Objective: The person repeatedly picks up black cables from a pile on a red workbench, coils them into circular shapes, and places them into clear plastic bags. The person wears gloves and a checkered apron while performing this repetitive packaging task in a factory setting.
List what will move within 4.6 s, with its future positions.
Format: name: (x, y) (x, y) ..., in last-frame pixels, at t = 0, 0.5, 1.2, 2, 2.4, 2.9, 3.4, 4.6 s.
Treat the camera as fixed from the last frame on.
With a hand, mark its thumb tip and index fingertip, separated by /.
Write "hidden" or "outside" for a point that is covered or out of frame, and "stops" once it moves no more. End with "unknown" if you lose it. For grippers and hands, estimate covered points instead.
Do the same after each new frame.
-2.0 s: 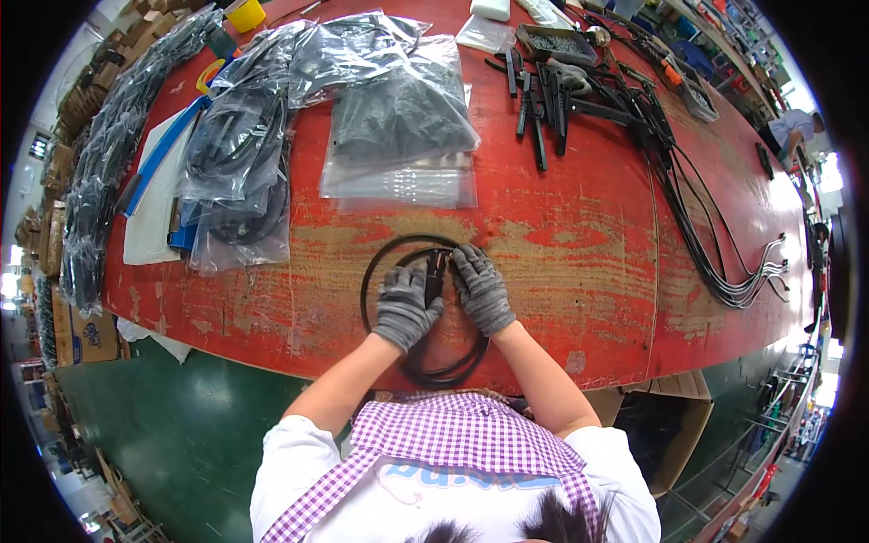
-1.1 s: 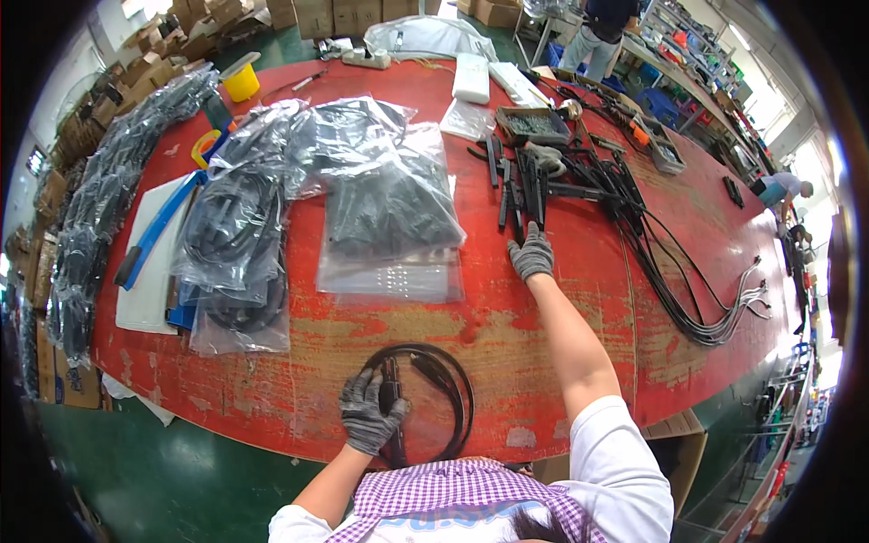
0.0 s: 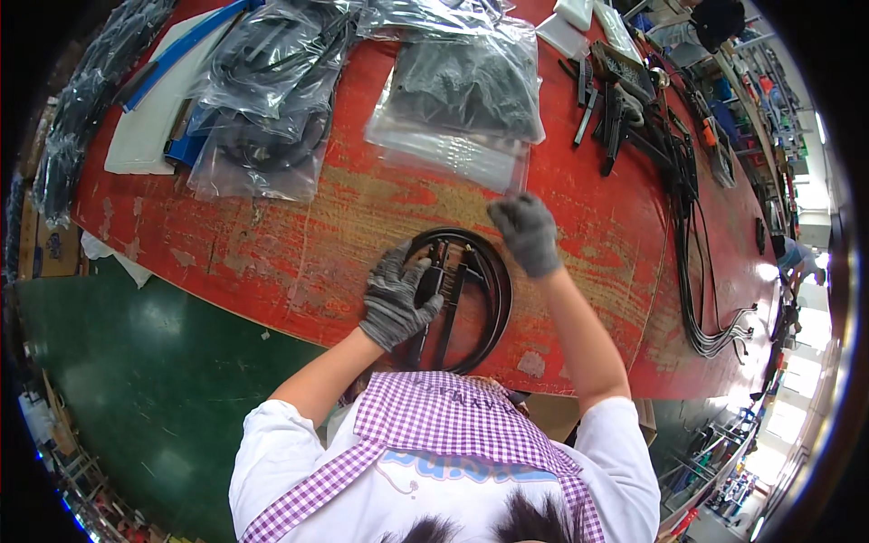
black cable with clamp: (449, 301) (449, 299) (449, 305) (449, 305) (449, 305) (453, 314) (456, 105) outside
black wire brush hammer: (451, 310) (451, 310) (451, 310) (451, 310) (451, 310) (454, 323) (515, 131) hidden
clear plastic bag: (448, 147) (437, 141) (455, 180) (465, 192) (472, 214) (442, 284) (447, 86) outside
left hand: (434, 297)/(424, 260) (427, 256)/(422, 235) (428, 203)/(428, 208) (412, 197)/(418, 173) (396, 233)/(415, 211) (372, 370)/(382, 359) outside (409, 303)/(403, 295)
right hand: (486, 218)/(491, 208) (475, 138)/(477, 139) (495, 154)/(497, 162) (514, 216)/(520, 200) (507, 299)/(503, 277) (517, 371)/(501, 355) (644, 69)/(629, 55) (627, 177)/(638, 172)

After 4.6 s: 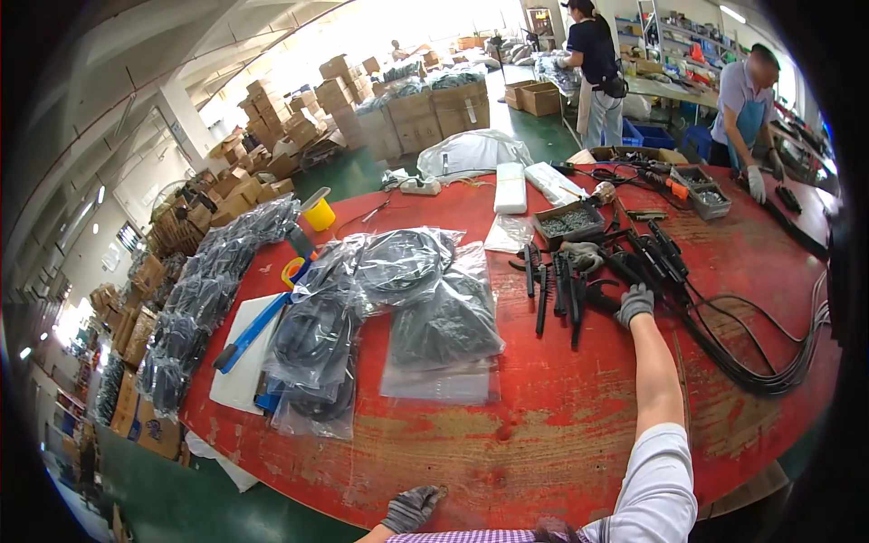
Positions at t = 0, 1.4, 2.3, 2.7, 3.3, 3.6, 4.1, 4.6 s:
black cable with clamp: (665, 310) (492, 446) (372, 436) (400, 455) (409, 441) (437, 449) (454, 472) (462, 481)
left hand: (439, 497)/(436, 491) (464, 452)/(467, 459) (271, 401)/(274, 423) (421, 439)/(433, 437) (402, 407)/(403, 435) (442, 477)/(453, 458) (478, 526)/(472, 508) (464, 475)/(443, 442)
right hand: (619, 312)/(630, 298) (554, 452)/(559, 443) (595, 431)/(608, 428) (398, 467)/(407, 449) (498, 376)/(525, 376) (500, 397)/(466, 406) (489, 445)/(496, 417) (486, 453)/(482, 430)

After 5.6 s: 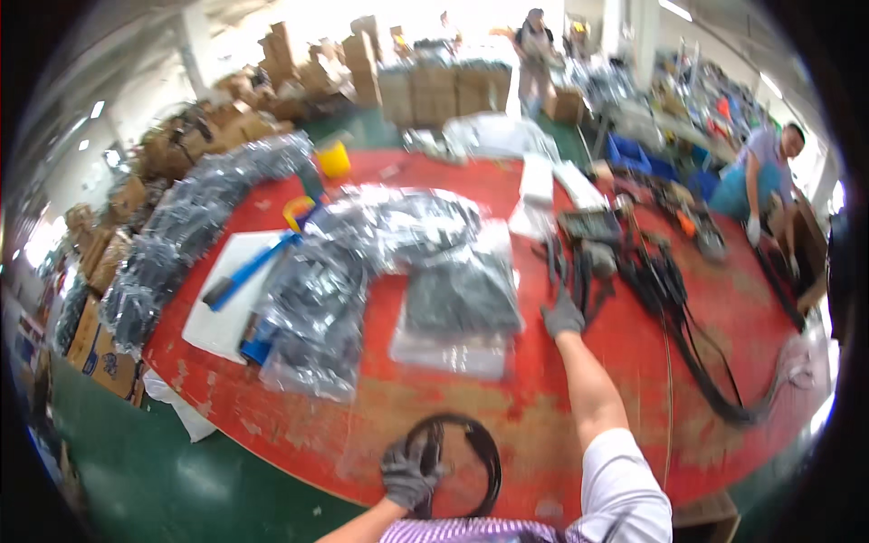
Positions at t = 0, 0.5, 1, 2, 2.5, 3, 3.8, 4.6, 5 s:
black wire brush hammer: (558, 276) (507, 426) (465, 471) stops
clear plastic bag: hidden hidden (457, 348) (453, 344) (464, 336) (471, 368) (458, 375) (462, 381) (454, 386)
left hand: (447, 469)/(424, 436) (449, 470)/(428, 439) (443, 466)/(425, 436) (427, 434)/(424, 425) (449, 410)/(451, 406) (443, 369)/(448, 369) (414, 403)/(404, 395) (438, 385)/(425, 365) (407, 409)/(413, 400)
right hand: (545, 308)/(568, 284) (523, 457)/(513, 441) (471, 499)/(472, 483) (462, 371)/(468, 361) (475, 323)/(484, 322) (475, 378)/(484, 369) (473, 365)/(480, 361) (455, 376)/(462, 372) (458, 385)/(462, 381)

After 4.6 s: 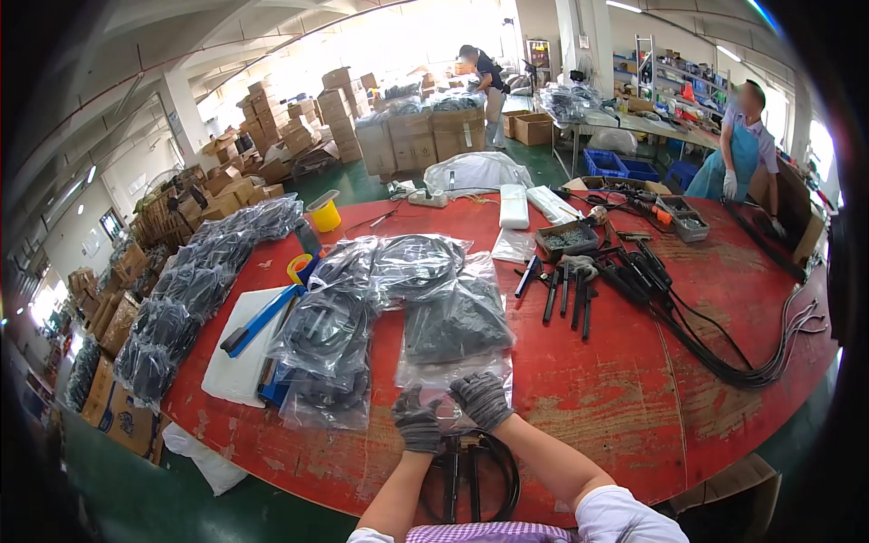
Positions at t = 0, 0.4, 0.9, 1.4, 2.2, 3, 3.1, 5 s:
black cable with clamp: (467, 478) (467, 478) (467, 478) (467, 478) (467, 478) (467, 478) (467, 478) (376, 275)
clear plastic bag: (459, 396) (453, 402) (456, 394) (457, 395) (470, 397) (466, 396) (465, 397) (378, 276)
left hand: (440, 406)/(425, 389) (414, 430)/(418, 421) (446, 413)/(439, 401) (414, 430)/(415, 418) (428, 418)/(427, 412) (418, 407)/(416, 406) (417, 406)/(414, 405) (317, 318)/(314, 314)
right hand: (452, 393)/(458, 388) (456, 401)/(459, 397) (458, 399)/(463, 394) (504, 420)/(504, 412) (514, 428)/(514, 423) (513, 420)/(514, 413) (512, 418)/(514, 410) (444, 305)/(439, 297)

